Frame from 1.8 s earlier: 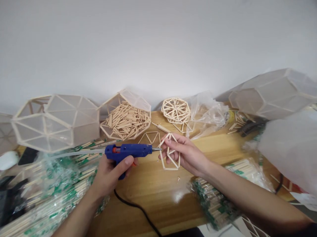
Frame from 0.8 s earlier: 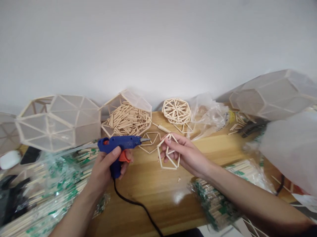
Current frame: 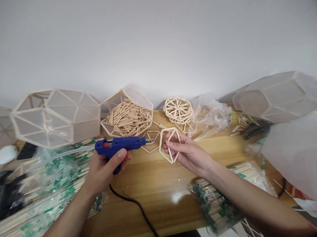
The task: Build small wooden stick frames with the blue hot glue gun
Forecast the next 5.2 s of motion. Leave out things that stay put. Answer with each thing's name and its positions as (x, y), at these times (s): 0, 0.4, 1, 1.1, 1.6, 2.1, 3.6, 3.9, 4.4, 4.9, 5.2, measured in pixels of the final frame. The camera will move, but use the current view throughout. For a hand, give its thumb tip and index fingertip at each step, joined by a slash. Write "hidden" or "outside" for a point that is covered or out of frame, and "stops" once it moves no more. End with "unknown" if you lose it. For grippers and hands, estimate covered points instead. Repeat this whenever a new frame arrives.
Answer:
blue hot glue gun: (118, 147) (120, 150) (122, 153) (123, 154) (122, 154) (122, 154) (120, 154) (122, 157) (125, 161) (121, 158) (124, 162)
hexagonal wooden stick frame: (170, 145) (171, 143) (170, 147) (170, 148) (170, 148) (170, 149) (170, 147) (173, 149) (175, 150) stops
left hand: (126, 148)/(128, 156) (125, 154)/(123, 164) (127, 157)/(123, 167) (126, 158)/(123, 169) (125, 159)/(123, 172) (123, 158)/(129, 163) (124, 158)/(125, 162) (126, 161)/(122, 154) (130, 166)/(127, 165) (122, 162)/(122, 152) (131, 167)/(128, 165)
right hand: (166, 145)/(166, 137) (168, 140)/(172, 138) (169, 143)/(169, 140) (168, 144)/(169, 140) (168, 144)/(169, 141) (168, 144)/(169, 141) (168, 144)/(171, 141) (167, 146)/(175, 144) (166, 145)/(168, 144) (166, 147)/(168, 146) (167, 147)/(165, 145)

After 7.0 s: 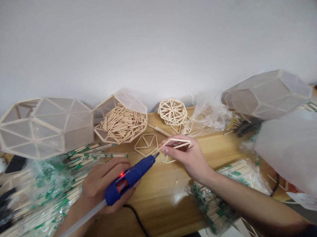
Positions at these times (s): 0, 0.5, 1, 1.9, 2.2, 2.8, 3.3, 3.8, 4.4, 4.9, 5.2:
blue hot glue gun: (131, 179) (126, 175) (119, 160) (120, 155) (111, 147) (92, 177) (100, 178) stops
hexagonal wooden stick frame: (174, 149) (174, 151) (172, 152) (172, 151) (169, 153) (156, 182) (156, 178) stops
left hand: (132, 177)/(132, 171) (131, 175)/(131, 170) (126, 163)/(128, 169) (126, 155)/(129, 165) (117, 148)/(124, 158) (95, 185)/(87, 197) (154, 231)/(159, 215) (161, 219)/(161, 196) stops
right hand: (159, 151)/(163, 148) (160, 150)/(162, 148) (163, 148)/(163, 148) (163, 151)/(164, 147) (161, 152)/(161, 148) (144, 183)/(147, 168) (147, 174)/(146, 168) (145, 179)/(144, 177) (146, 179)/(144, 177) (149, 177)/(144, 182) (148, 177)/(145, 182)

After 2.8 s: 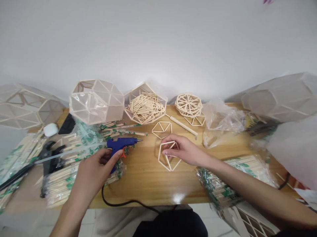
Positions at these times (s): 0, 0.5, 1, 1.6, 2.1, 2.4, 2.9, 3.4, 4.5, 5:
left hand: (123, 150)/(114, 159) (166, 191)/(170, 182) (170, 188)/(171, 171) stops
right hand: (162, 154)/(162, 146) (162, 152)/(161, 147) (160, 155)/(159, 154) (160, 155)/(158, 154) (163, 154)/(158, 158) stops

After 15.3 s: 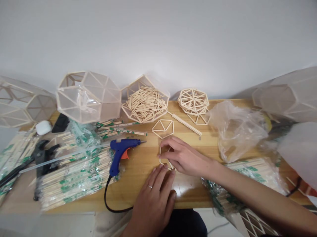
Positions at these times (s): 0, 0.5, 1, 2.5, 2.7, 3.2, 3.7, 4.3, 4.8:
left hand: (171, 190)/(175, 173) (171, 190)/(175, 172) (171, 190)/(174, 172) (170, 190)/(174, 172) (171, 191)/(175, 172) (170, 190)/(175, 172) (152, 173)/(160, 158) (153, 170)/(161, 156) (153, 171)/(160, 156)
right hand: (166, 157)/(158, 159) (166, 157)/(158, 159) (167, 157)/(158, 159) (172, 148)/(170, 150) (171, 148)/(169, 151) (171, 149)/(169, 152) (170, 152)/(169, 154) (167, 162)/(168, 156) (165, 164)/(166, 155)

